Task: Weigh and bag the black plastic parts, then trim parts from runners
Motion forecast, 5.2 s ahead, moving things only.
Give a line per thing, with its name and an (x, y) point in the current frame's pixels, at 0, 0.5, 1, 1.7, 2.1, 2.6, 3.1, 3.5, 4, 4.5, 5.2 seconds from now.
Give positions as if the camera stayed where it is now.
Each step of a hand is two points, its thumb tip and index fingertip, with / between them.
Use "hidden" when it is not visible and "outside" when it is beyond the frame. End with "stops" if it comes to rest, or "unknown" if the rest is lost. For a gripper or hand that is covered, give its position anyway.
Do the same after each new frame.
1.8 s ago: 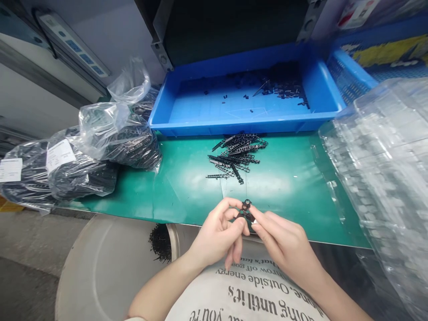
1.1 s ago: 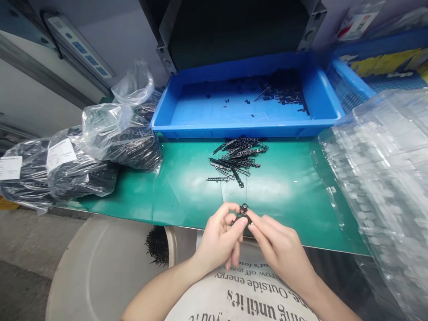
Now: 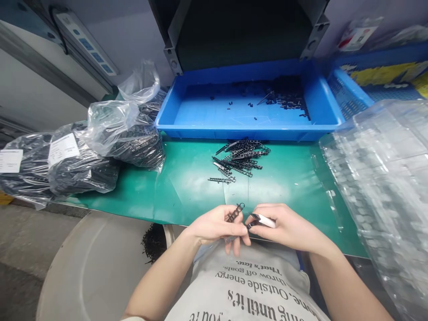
white utility knife: (265, 221) (254, 222) (249, 225) (256, 219) (261, 219) (268, 218) (253, 229) (253, 229) (250, 229) (275, 208) (262, 152)
small bunch of black plastic strips: (234, 214) (227, 211) (228, 214) (214, 187) (226, 191) (231, 220) (227, 219) (226, 218) (226, 220) (224, 195) (235, 151)
black plastic strip: (249, 226) (238, 218) (239, 214) hidden hidden hidden hidden hidden hidden hidden hidden
black plastic strip: (220, 180) (220, 180) (220, 180) (224, 180) (235, 189) (246, 220) (244, 216) (244, 216) (243, 216) hidden hidden
left hand: (250, 227)/(238, 225) (238, 214)/(242, 219) (241, 218)/(239, 223) (221, 190)/(220, 188) (231, 195)/(232, 193) (248, 228)/(246, 222) (244, 223)/(242, 218) (243, 223)/(241, 217) (242, 221)/(239, 218) (232, 194)/(229, 192) (239, 152)/(242, 146)
right hand: (251, 226)/(253, 233) (254, 223)/(241, 212) (252, 227)/(240, 212) (251, 220)/(243, 206) unknown

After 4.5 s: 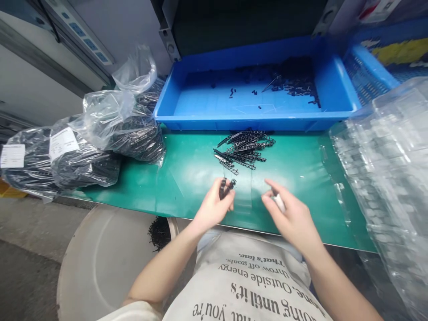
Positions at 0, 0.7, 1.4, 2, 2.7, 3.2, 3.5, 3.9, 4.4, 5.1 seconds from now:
white utility knife: (279, 202) (266, 144) (299, 196) (272, 205) (283, 207) (261, 213) (259, 216) (258, 216) (257, 214) (272, 202)
pile of black plastic strips: (245, 149) (250, 152) (250, 184) (252, 179) stops
small bunch of black plastic strips: (226, 188) (238, 143) (223, 198) (241, 202) (240, 208) (231, 203) (231, 204) (231, 204) (232, 205) (226, 199)
left hand: (234, 188)/(232, 186) (242, 143)/(245, 137) (219, 193)/(231, 187) (230, 204)/(244, 196) (258, 212)/(253, 206) (250, 208)/(244, 201) (253, 208)/(244, 201) (253, 207)/(243, 202) (252, 205)/(244, 203) (238, 200)/(238, 204)
right hand: (266, 194)/(262, 180) (259, 144)/(255, 134) (284, 189)/(279, 181) (261, 202)/(260, 202) (263, 198)/(261, 207) (265, 216)/(252, 200) (263, 217)/(253, 201) (262, 218)/(252, 203) (260, 216)/(250, 201) (260, 199)/(263, 194)

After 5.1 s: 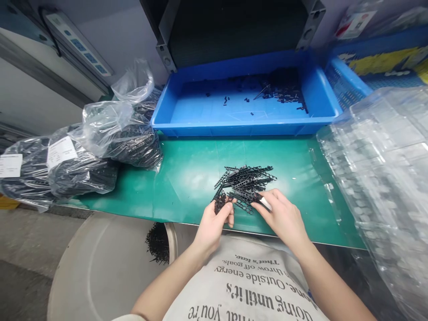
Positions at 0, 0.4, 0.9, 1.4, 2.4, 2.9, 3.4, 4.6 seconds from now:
white utility knife: (265, 203) (273, 209) (258, 214) (256, 219) (253, 218) (254, 220) (253, 221) (268, 219)
small bunch of black plastic strips: (221, 202) (208, 190) (227, 206) (228, 209) (230, 211) (230, 211) (230, 212) (237, 216)
left hand: (232, 202)/(233, 207) (227, 190)/(225, 201) (246, 209)/(246, 217) (246, 212)/(245, 220) (247, 210)/(243, 214) (248, 212)/(243, 215) (249, 212)/(244, 216) (252, 218)/(243, 219)
right hand: (253, 202)/(257, 196) (261, 207)/(257, 202) (261, 216)/(247, 200) (258, 221)/(246, 205) (257, 222)/(246, 207) (256, 221)/(245, 208) (255, 222)/(243, 208) (255, 212)/(252, 215)

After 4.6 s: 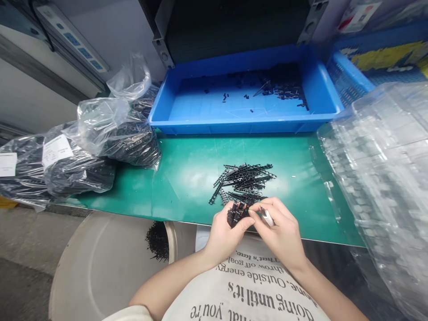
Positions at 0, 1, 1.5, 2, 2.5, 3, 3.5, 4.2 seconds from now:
white utility knife: (267, 218) (252, 201) (255, 198) (275, 203) (283, 205) (264, 211) (256, 217) (253, 216)
small bunch of black plastic strips: (237, 214) (214, 205) (222, 207) (232, 209) (241, 212) (230, 203) (229, 206) (227, 207)
left hand: (251, 216)/(243, 217) (231, 208)/(222, 220) unknown
right hand: (254, 211)/(252, 214) (249, 207)/(250, 200) (250, 204)/(255, 197) (260, 199)/(261, 193) (264, 201)/(263, 204) (266, 210)/(250, 198) (259, 220)/(246, 204) (256, 219)/(244, 204)

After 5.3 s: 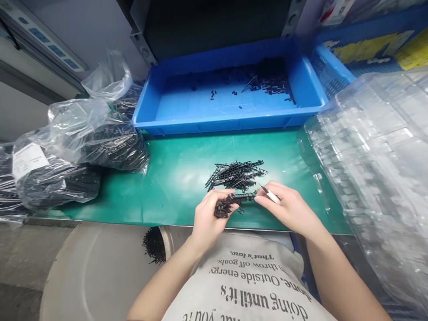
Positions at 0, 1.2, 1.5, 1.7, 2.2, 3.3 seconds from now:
white utility knife: (272, 196) (248, 215) (248, 214) (247, 217) (245, 214) (234, 170)
small bunch of black plastic strips: (223, 208) (218, 205) (216, 209) (215, 207) (215, 209) (207, 190)
left hand: (236, 204)/(228, 203) (237, 206)/(241, 220) (236, 209)/(239, 218) (235, 207)/(240, 220) (233, 207)/(237, 219) (217, 191)/(215, 189)
right hand: (256, 195)/(260, 203) (253, 216)/(239, 204) (252, 216)/(239, 203) (252, 217)/(237, 205) (249, 215)/(236, 202) (227, 169)/(228, 160)

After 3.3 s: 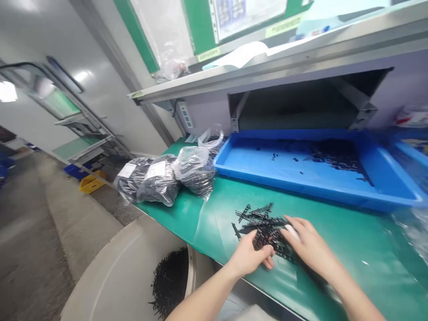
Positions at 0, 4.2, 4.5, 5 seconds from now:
white utility knife: (292, 231) (313, 244) stops
black plastic runner with parts: hidden (352, 204) (328, 271) (317, 269)
left hand: (273, 245)/(269, 243) (336, 190)/(329, 189) (328, 258)/(312, 251) (311, 267)/(302, 268)
right hand: (284, 227)/(283, 217) (330, 259)/(332, 245) (312, 262)/(301, 249) (310, 267)/(295, 252)

